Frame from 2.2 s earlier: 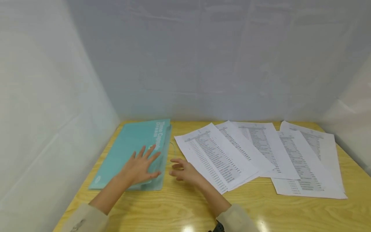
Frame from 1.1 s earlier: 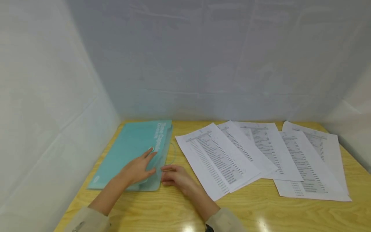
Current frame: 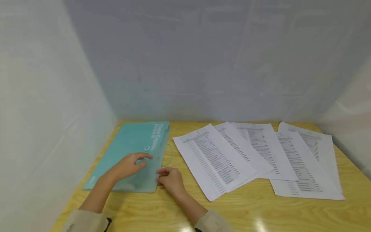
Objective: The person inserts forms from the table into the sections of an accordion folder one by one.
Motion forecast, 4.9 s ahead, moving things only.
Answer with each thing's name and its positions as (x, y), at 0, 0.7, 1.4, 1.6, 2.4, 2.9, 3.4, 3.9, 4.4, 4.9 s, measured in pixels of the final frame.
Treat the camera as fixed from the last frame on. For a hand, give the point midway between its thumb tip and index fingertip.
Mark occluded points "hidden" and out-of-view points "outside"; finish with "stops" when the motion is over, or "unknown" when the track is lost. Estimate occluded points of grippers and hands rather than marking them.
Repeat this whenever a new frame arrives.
left hand: (146, 158) (132, 149) (112, 142) (107, 140) (108, 143) (113, 144) (112, 143) (113, 144) (113, 144) (116, 144)
right hand: (153, 174) (154, 172) (156, 168) (157, 167) (161, 167) (163, 166) (163, 166) (163, 167) (169, 162) (207, 143)

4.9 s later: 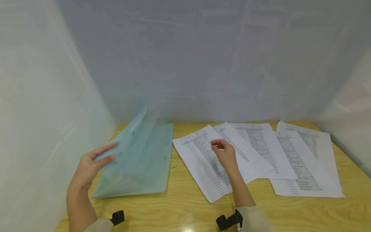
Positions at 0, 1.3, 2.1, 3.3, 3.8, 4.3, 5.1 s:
white printed form: (212, 158) (212, 158) (208, 158) (213, 152) (214, 145) (212, 139) (200, 136)
right hand: (206, 144) (226, 153) (227, 152) (229, 149) (230, 144) (229, 139) (220, 138)

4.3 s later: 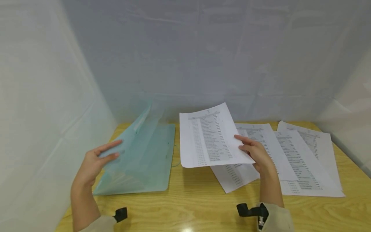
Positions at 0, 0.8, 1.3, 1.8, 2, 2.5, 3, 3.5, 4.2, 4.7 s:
white printed form: (213, 139) (201, 136) (193, 137) (186, 136) (183, 135) (177, 135) (171, 134) (166, 134) (159, 137) (154, 141)
right hand: (230, 139) (221, 137) (214, 137) (208, 137) (205, 135) (199, 132) (192, 128) (184, 128) (174, 132) (167, 139)

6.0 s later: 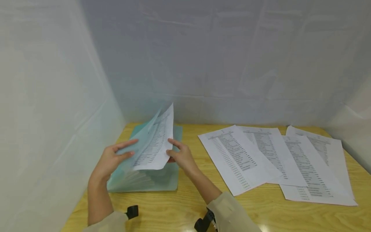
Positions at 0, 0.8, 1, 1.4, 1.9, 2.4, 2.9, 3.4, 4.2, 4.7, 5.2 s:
right hand: (164, 143) (166, 143) (164, 143) (165, 142) (165, 142) (160, 146) (155, 149) (156, 147) (156, 149) (164, 143) (200, 141)

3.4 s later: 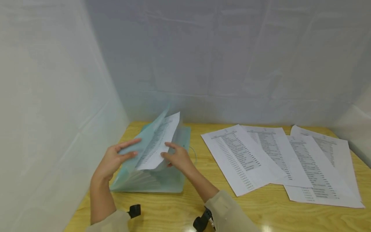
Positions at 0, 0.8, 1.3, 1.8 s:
right hand: (159, 147) (159, 148) (167, 142) (203, 141)

